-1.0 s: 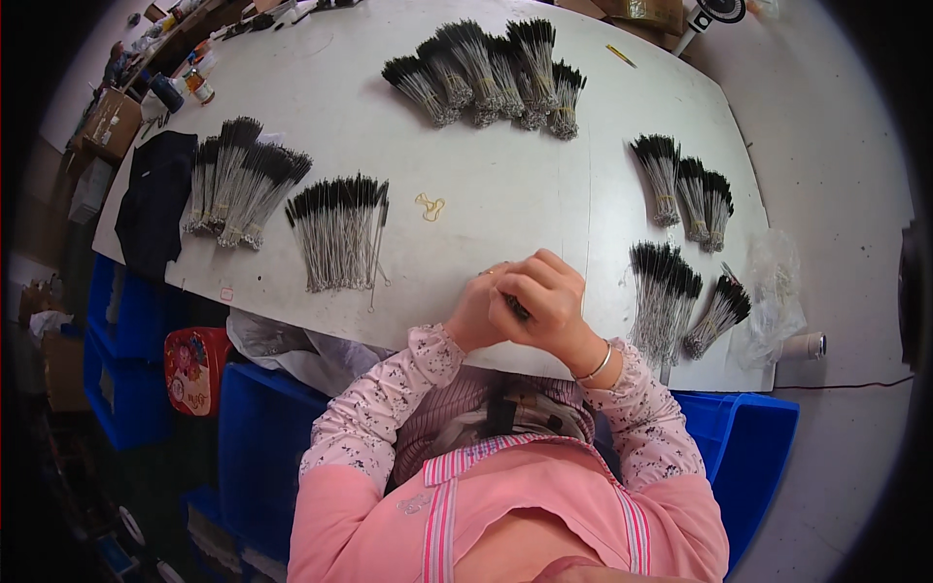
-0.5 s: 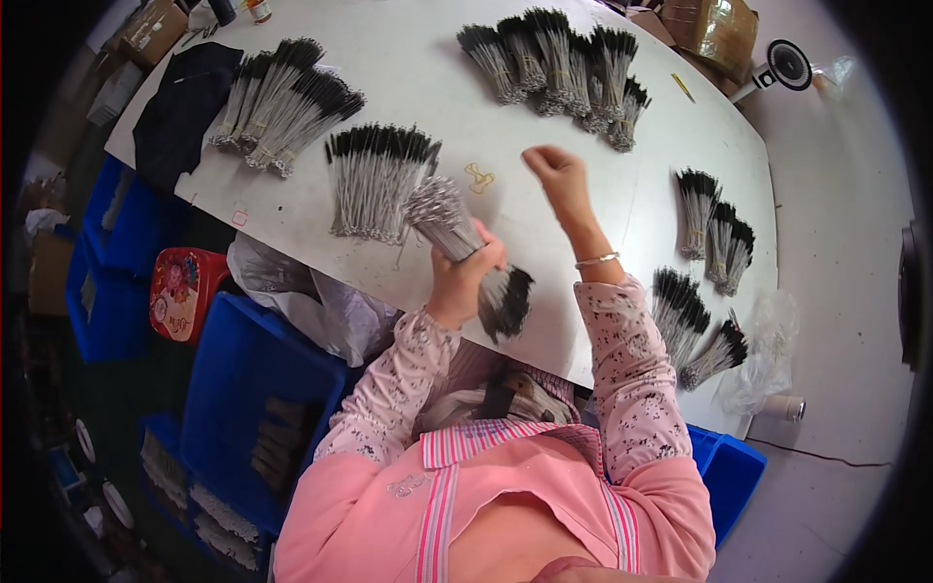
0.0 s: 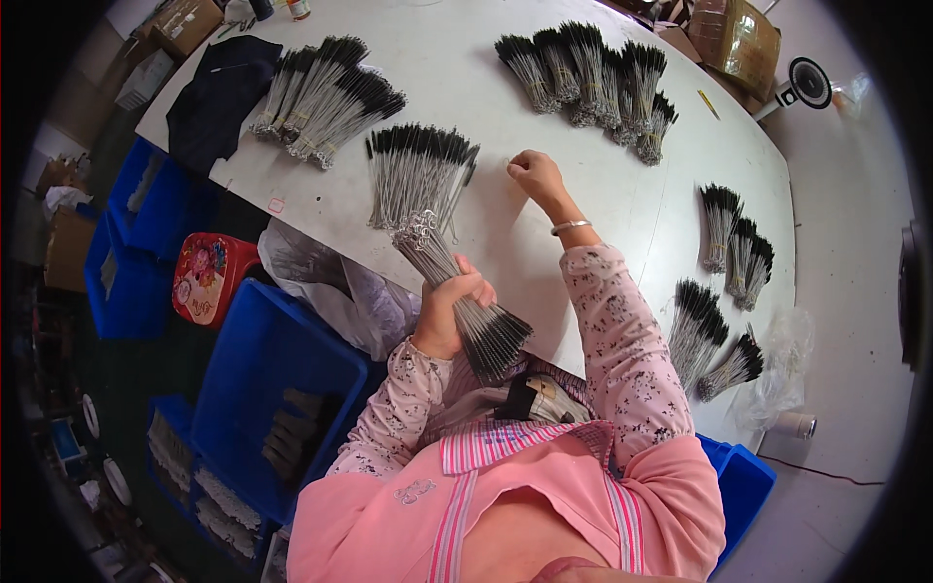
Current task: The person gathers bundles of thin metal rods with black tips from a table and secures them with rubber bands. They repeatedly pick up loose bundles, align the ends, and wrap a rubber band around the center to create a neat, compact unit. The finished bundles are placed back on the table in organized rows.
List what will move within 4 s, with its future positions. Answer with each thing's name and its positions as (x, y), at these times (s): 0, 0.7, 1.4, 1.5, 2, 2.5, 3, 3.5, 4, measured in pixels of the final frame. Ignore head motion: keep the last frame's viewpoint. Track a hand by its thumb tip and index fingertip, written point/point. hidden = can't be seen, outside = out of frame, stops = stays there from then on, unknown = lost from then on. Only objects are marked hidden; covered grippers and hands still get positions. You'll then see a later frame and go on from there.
bundle of black-tipped metal rods: (459, 294) (497, 340) (487, 350) (495, 336) (506, 358) (488, 314) (490, 315) (498, 325) (493, 289)
yellow rubber band: hidden hidden (540, 314) (543, 269) (519, 304) (548, 280) (570, 270) (537, 288) (525, 319)
left hand: (472, 278)/(467, 263) (524, 350)/(522, 325) (509, 365)/(520, 316) (520, 355)/(525, 315) (516, 368)/(524, 333) (513, 310)/(502, 289) (516, 308)/(506, 286) (504, 328)/(507, 298) (506, 289)/(488, 252)
right hand: (507, 168)/(511, 167) (539, 271)/(532, 273) (567, 294)/(542, 229) (526, 328)/(526, 235) (507, 285)/(517, 273) (579, 261)/(562, 228) (524, 297)/(559, 232) (502, 306)/(538, 286) (524, 329)/(548, 333)

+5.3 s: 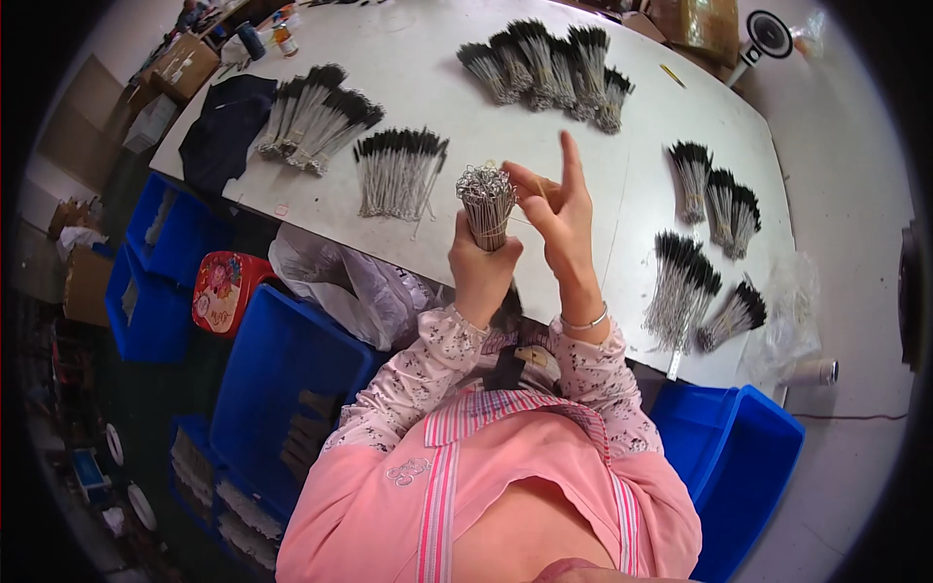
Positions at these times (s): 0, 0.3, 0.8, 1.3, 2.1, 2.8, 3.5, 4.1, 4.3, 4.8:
bundle of black-tipped metal rods: (491, 240) (492, 246) (515, 218) (517, 239) (516, 219) (507, 227) (520, 225) (519, 245) (519, 243) (509, 246)
yellow rubber band: (503, 226) (540, 205) (513, 220) hidden hidden hidden hidden hidden hidden hidden
left hand: (511, 239)/(488, 213) (505, 252)/(503, 219) (543, 230)/(526, 192) (552, 244)/(546, 217) (545, 220)/(520, 187) (555, 209)/(537, 184) (554, 227)/(536, 201) (559, 229)/(538, 199) (561, 237)/(541, 207) (554, 226)/(533, 204)
right hand: (518, 193)/(563, 136) (509, 212)/(556, 133) (568, 138)/(555, 129) (496, 213)/(516, 196) (496, 176)/(512, 188) (484, 207)/(513, 207) (483, 190)/(516, 198) (483, 205)/(503, 196) (486, 201)/(502, 194) (474, 206)/(496, 194)

